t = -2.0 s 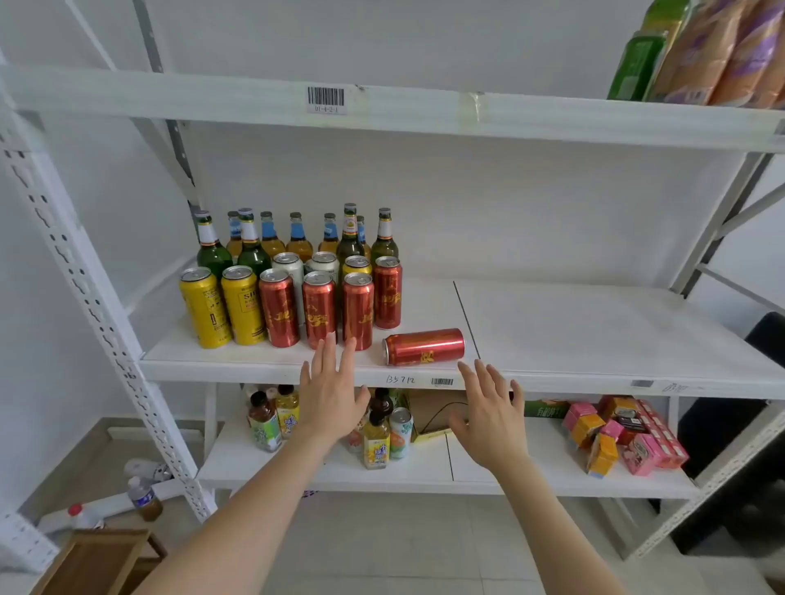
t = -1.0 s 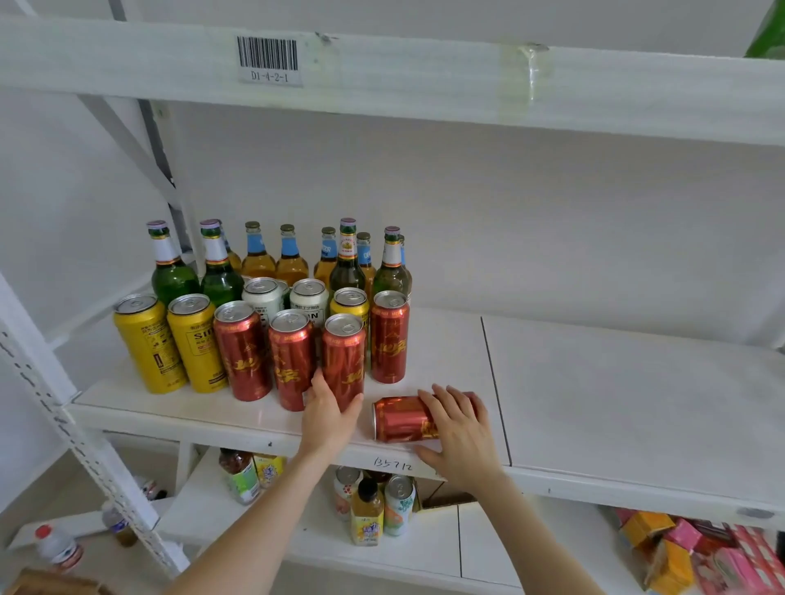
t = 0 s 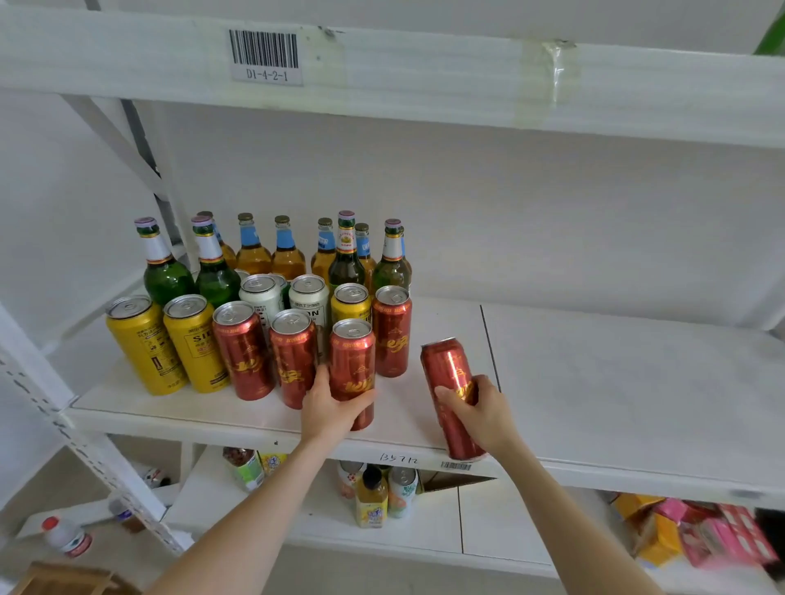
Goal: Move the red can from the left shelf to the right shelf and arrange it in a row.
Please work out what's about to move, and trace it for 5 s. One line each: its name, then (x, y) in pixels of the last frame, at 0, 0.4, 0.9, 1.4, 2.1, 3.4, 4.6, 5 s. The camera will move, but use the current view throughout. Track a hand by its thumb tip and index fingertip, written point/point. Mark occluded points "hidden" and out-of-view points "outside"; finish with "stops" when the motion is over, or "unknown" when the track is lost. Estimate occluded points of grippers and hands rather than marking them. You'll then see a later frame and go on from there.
red can with gold lettering: (453, 397) (455, 426) (499, 483) (734, 572) outside outside outside outside
red can with gold lettering: (353, 373) (344, 393) (391, 409) (532, 452) (719, 442) outside outside outside
left hand: (377, 390)/(346, 365) (367, 405)/(342, 378) (415, 422)/(393, 390) (567, 471)/(526, 431) (759, 463)/(701, 423) outside outside/(773, 344) outside
right hand: (436, 389)/(460, 389) (450, 405)/(462, 405) (488, 445)/(504, 437) (642, 485)/(650, 474) outside outside outside outside

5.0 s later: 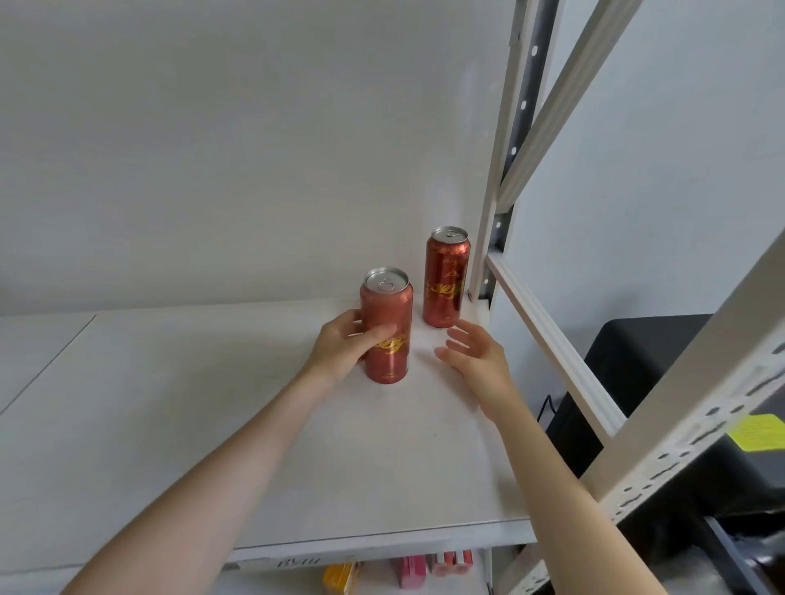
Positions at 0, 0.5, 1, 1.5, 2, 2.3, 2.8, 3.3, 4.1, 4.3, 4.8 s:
red can with gold lettering: (386, 325) (401, 329) (454, 326) (454, 308) stops
left hand: (396, 328)/(385, 321) (409, 317)/(399, 319) (466, 309)/(446, 317) (464, 291)/(444, 302) (463, 286)/(442, 299) (431, 288)/(423, 314) (361, 392)/(350, 346) (273, 478)/(270, 417) outside outside outside
right hand: (434, 348)/(452, 319) (397, 360)/(415, 324) (447, 352)/(467, 322) (448, 332)/(469, 304) (448, 329)/(468, 303) (457, 334)/(485, 320) (426, 398)/(460, 355) (360, 490)/(391, 423) outside outside outside

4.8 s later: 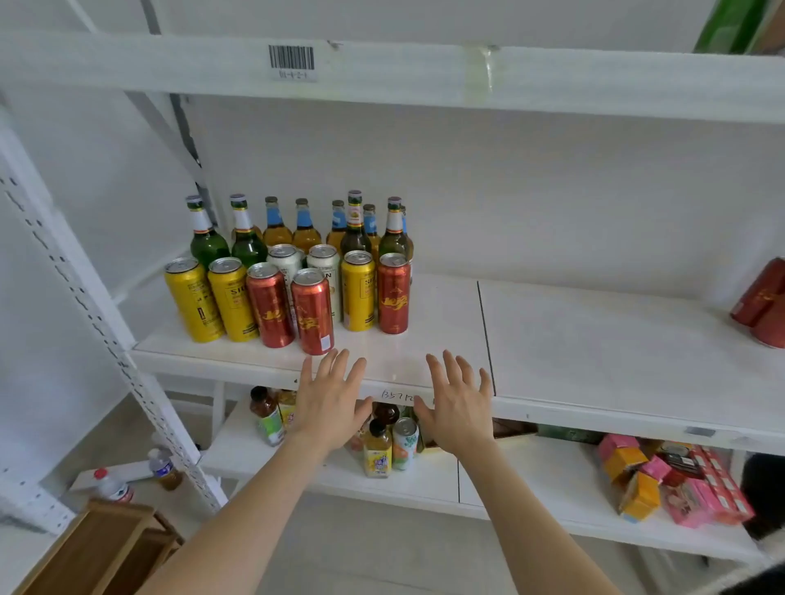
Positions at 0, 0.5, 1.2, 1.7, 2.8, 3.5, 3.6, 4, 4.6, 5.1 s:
red can with gold lettering: (270, 305) (270, 305) (275, 300) (284, 302) (278, 354) (433, 414) (456, 416) (549, 392) (724, 402) outside
red can with gold lettering: (313, 312) (313, 312) (306, 307) (312, 304) (313, 357) (536, 443) (574, 450) (688, 420) outside outside
left hand: (372, 393)/(360, 355) (259, 351)/(251, 322) (284, 321)/(263, 290) (303, 315)/(276, 294) (297, 368)/(278, 334) (462, 432)/(426, 389) (486, 434)/(448, 391) (578, 413)/(541, 367) (764, 421)/(708, 377) outside
right hand: (414, 392)/(431, 353) (319, 343)/(345, 316) (297, 304)/(320, 284) (310, 306)/(330, 280) (333, 343)/(359, 332) (516, 402)/(541, 391) (544, 406)/(571, 395) (632, 389)/(652, 379) outside outside

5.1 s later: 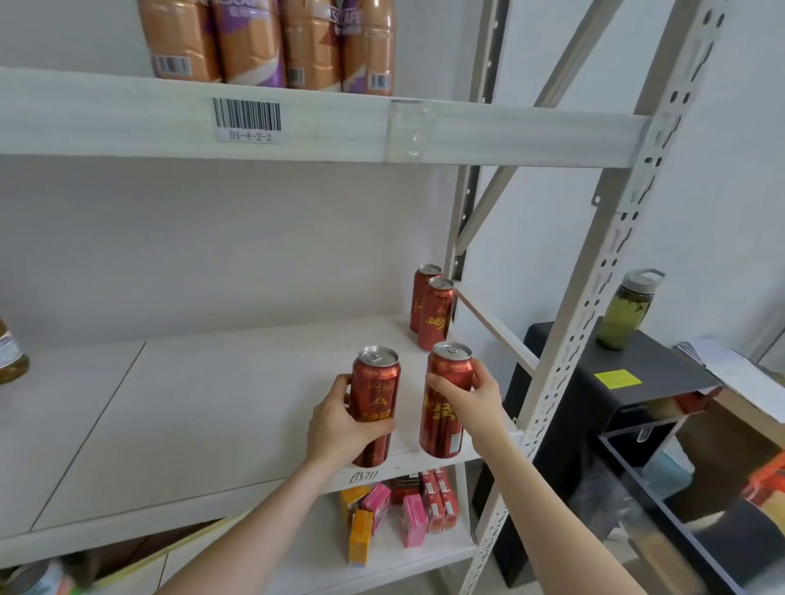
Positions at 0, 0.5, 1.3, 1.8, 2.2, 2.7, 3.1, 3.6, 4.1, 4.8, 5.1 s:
red can with gold lettering: (374, 405) (420, 368) (419, 354) (419, 355) (433, 357) (469, 363) (466, 356) stops
red can with gold lettering: (445, 400) (470, 351) (447, 333) (445, 322) stops
left hand: (399, 420)/(366, 385) (443, 379)/(410, 355) (435, 371)/(413, 338) (425, 350)/(405, 347) (440, 349)/(418, 351) (480, 355)/(456, 356) (477, 346)/(452, 353) (474, 342)/(450, 350) (467, 346)/(451, 352) (351, 435)/(338, 405) (258, 492)/(245, 454)
right hand: (427, 376)/(449, 361) (456, 333)/(470, 321) (435, 321)/(450, 305) (454, 361)/(470, 348) (437, 395)/(449, 366) (461, 397)/(475, 371) (457, 388)/(470, 364) (455, 382)/(468, 359) (454, 383)/(469, 361) (413, 420)/(433, 384) (333, 468)/(355, 419)

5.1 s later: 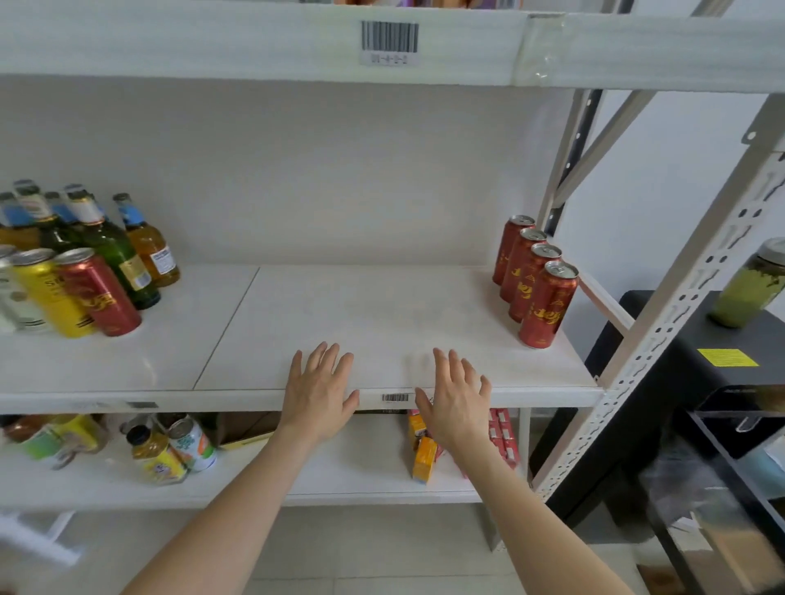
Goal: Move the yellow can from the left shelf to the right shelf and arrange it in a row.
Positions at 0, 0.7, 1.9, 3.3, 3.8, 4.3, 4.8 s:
yellow can: (2, 321) (2, 321) (2, 321) outside (0, 340) outside (47, 362)
left hand: (354, 392)/(345, 361) (190, 387)/(182, 352) outside outside outside outside outside
right hand: (418, 384)/(440, 347) (251, 378)/(273, 340) outside outside outside outside outside

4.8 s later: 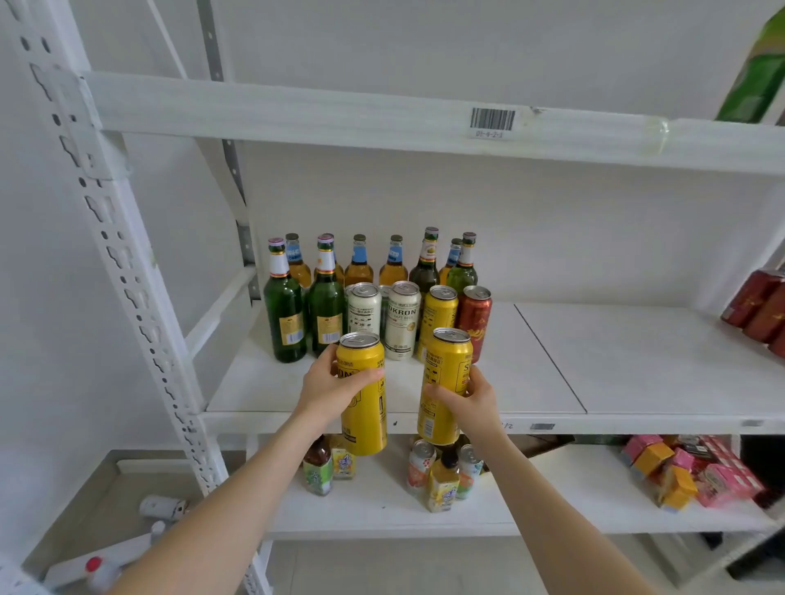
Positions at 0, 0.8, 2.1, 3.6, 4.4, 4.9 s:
yellow can: (362, 393) (566, 390) (780, 351) (714, 305) (722, 313) (756, 319)
yellow can: (444, 386) (680, 394) outside (784, 286) outside outside
left hand: (382, 367)/(363, 347) (591, 367)/(561, 350) outside/(765, 328) (734, 300)/(704, 292) (752, 301)/(717, 301) outside/(747, 306)
right hand: (426, 386)/(443, 368) (623, 393)/(638, 378) outside (715, 301)/(720, 291) (720, 337)/(721, 317) (742, 341)/(751, 323)

